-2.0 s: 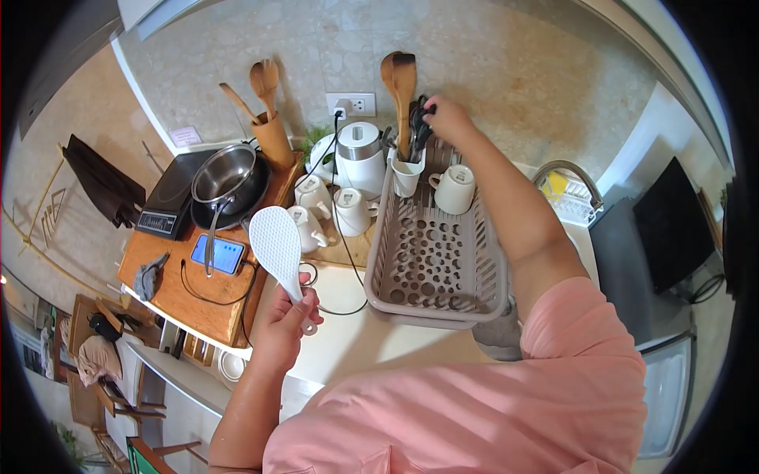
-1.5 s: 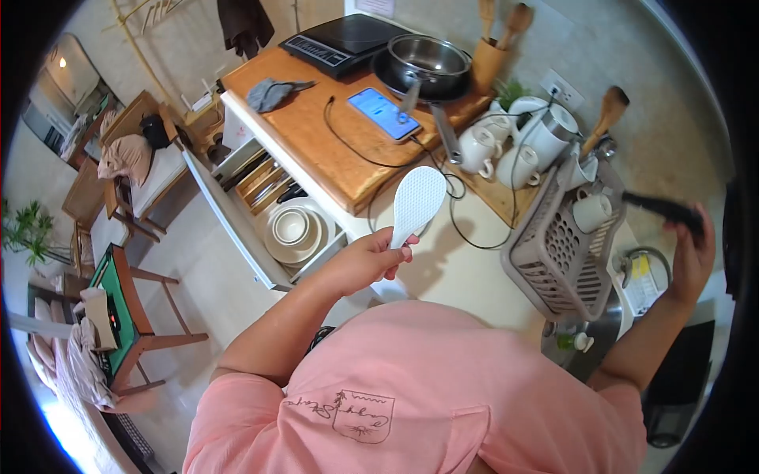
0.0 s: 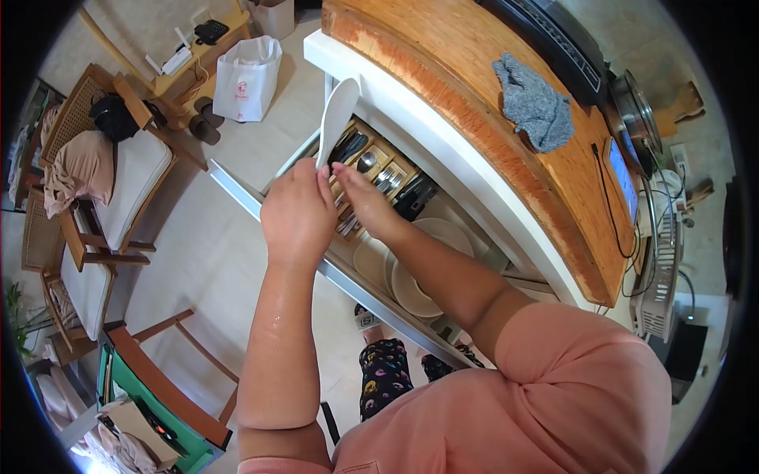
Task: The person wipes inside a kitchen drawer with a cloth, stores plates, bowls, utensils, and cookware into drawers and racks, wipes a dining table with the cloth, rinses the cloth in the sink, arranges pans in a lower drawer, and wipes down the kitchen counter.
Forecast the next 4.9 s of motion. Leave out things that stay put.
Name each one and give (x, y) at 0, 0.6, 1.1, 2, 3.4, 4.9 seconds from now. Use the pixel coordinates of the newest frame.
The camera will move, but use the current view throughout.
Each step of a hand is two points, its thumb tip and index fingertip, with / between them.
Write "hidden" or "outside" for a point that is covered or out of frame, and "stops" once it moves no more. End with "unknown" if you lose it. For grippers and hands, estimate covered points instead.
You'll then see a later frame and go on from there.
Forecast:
black-handled kitchen knife: hidden hidden hidden hidden (305, 173) (361, 174)
left hand: (323, 169)/(315, 169) (324, 211)/(322, 214) (325, 208)/(325, 212) (310, 185)/(320, 160) (287, 185)/(296, 177) (289, 190)/(300, 184)
right hand: (339, 172)/(331, 168) (409, 161)/(416, 164) (372, 173)/(370, 157) (337, 232)/(332, 220) (293, 187)/(281, 171) (385, 164)/(391, 160)

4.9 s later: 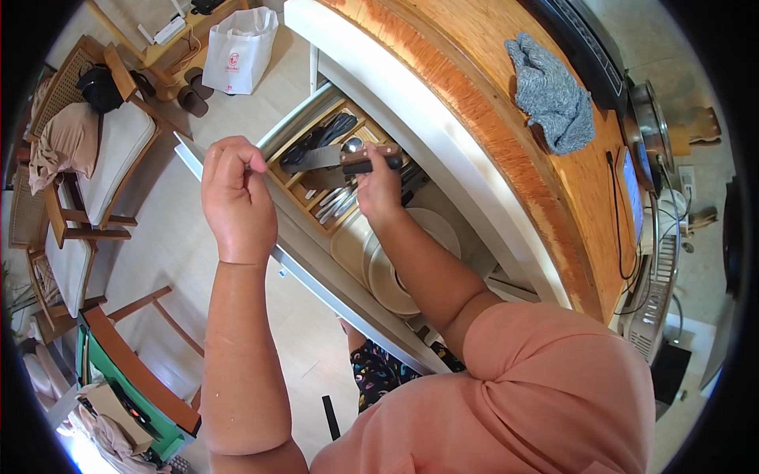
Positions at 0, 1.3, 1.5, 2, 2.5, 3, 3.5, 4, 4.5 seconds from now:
black-handled kitchen knife: (332, 158) (343, 139) (331, 139) (325, 128) (324, 136) (324, 136) (324, 136) hidden hidden
left hand: (245, 174)/(255, 167) (244, 173)/(257, 167) (244, 174)/(258, 168) (244, 173)/(257, 167) (244, 172)/(257, 169) (247, 170)/(258, 167) (250, 172)/(263, 165) (252, 178)/(266, 170) (591, 381)/(593, 391)
right hand: (368, 147)/(376, 142) (394, 101)/(396, 98) (371, 101)/(372, 98) (343, 115)/(352, 110) (371, 117)/(380, 103) (365, 139)/(362, 121) (326, 250)/(326, 263) (369, 344)/(350, 316) (672, 369)/(677, 348)

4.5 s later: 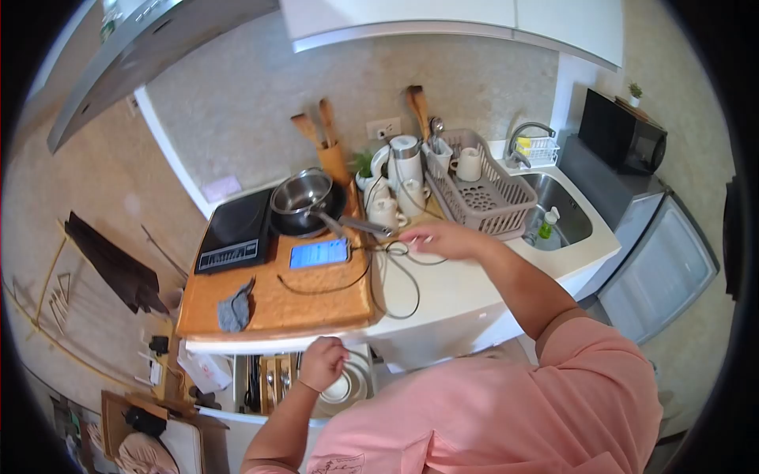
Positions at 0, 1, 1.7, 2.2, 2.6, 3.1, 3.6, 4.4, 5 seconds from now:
bunch of metal spoons and forks: (436, 130) (428, 128) (429, 126) (443, 114) (424, 135) (478, 148) (309, 410) (250, 378) (242, 361)
left hand: (339, 355)/(344, 357) (426, 264)/(434, 257) (434, 270)/(442, 263) (429, 279)/(436, 272) (432, 292)/(438, 284) (421, 301)/(408, 278) (336, 430)/(334, 420) (208, 397)/(219, 400) (207, 380)/(211, 374)
right hand: (413, 250)/(403, 239) (425, 142)/(429, 141) (424, 132)/(422, 135) (439, 124)/(435, 120) (421, 148)/(420, 145) (474, 174)/(466, 162) (321, 401)/(321, 389) (267, 383)/(275, 387) (259, 369)/(262, 359)

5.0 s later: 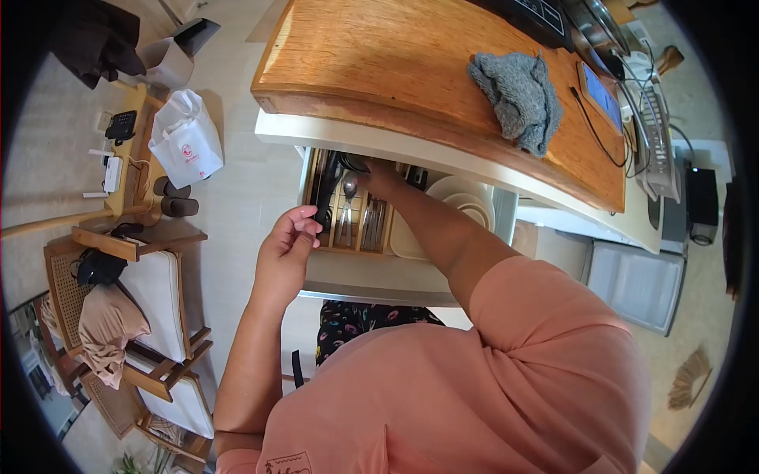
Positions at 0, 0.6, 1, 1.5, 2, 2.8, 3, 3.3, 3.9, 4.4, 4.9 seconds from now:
bunch of metal spoons and forks: (362, 169) (363, 197) (356, 198) (354, 197) (358, 197) (361, 195) (355, 200) (380, 196) (385, 194) (362, 191) (350, 192)
left hand: (312, 228)/(315, 209) (316, 187)/(315, 181) (316, 187)/(314, 182) (317, 193)/(316, 189) (318, 194)/(317, 191) stops
right hand: (354, 178)/(359, 159) (355, 201)/(357, 200) (348, 201)/(357, 205) (346, 210)/(350, 213) (353, 201)/(353, 208) (361, 207)/(364, 216) (354, 204)/(358, 213) (377, 204)/(379, 211) (382, 201)/(383, 208) (355, 199)/(358, 204) (347, 208)/(346, 207)

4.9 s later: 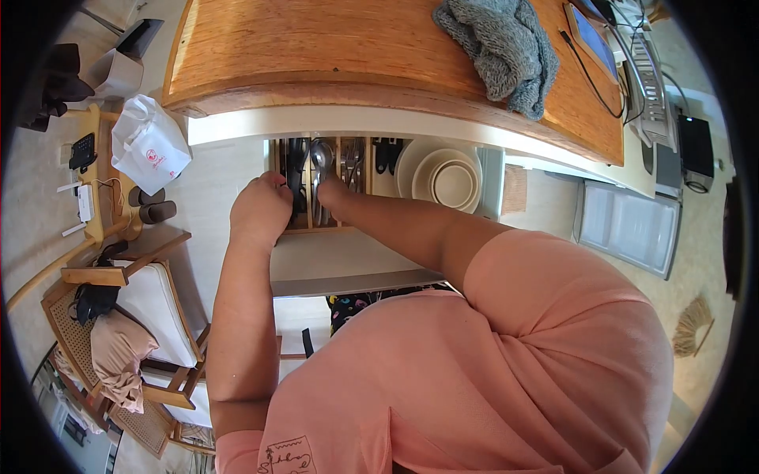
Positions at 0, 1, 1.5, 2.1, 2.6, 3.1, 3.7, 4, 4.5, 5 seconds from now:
left hand: (281, 188)/(279, 185) (332, 215)/(332, 202) (576, 242)/(569, 234) (650, 160)/(652, 158) (646, 147)/(648, 139) stops
right hand: (320, 184)/(320, 182) (544, 274)/(533, 250) (654, 207)/(648, 192) (686, 70)/(681, 61) (651, 17)/(646, 11) unknown

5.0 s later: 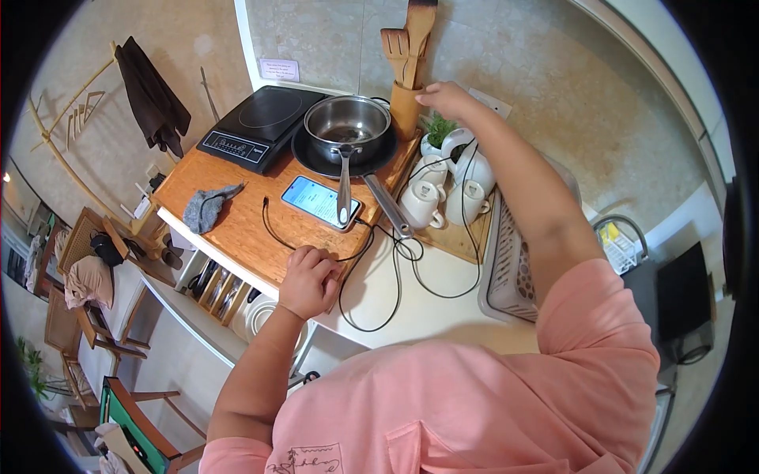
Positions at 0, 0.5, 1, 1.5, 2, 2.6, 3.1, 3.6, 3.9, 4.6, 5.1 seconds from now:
white kitchen drawer: (225, 314) (225, 314) (223, 315) (235, 298) (249, 285) (200, 264) hidden hidden hidden hidden hidden
gray cloth: (206, 207) (206, 207) (206, 207) (206, 207) (206, 207) (227, 195) (272, 343) outside outside hidden hidden
left hand: (331, 278)/(336, 270) (208, 322)/(183, 303) (218, 341)/(242, 344) (234, 309)/(253, 315) (249, 281)/(264, 285) (203, 226)/(205, 217) (246, 369)/(261, 370) unknown
right hand: (413, 98)/(424, 97) (496, 324)/(485, 307) (355, 383)/(355, 376) (324, 366)/(324, 360) (331, 324)/(329, 321) (298, 380)/(301, 372) outside/(266, 473) unknown

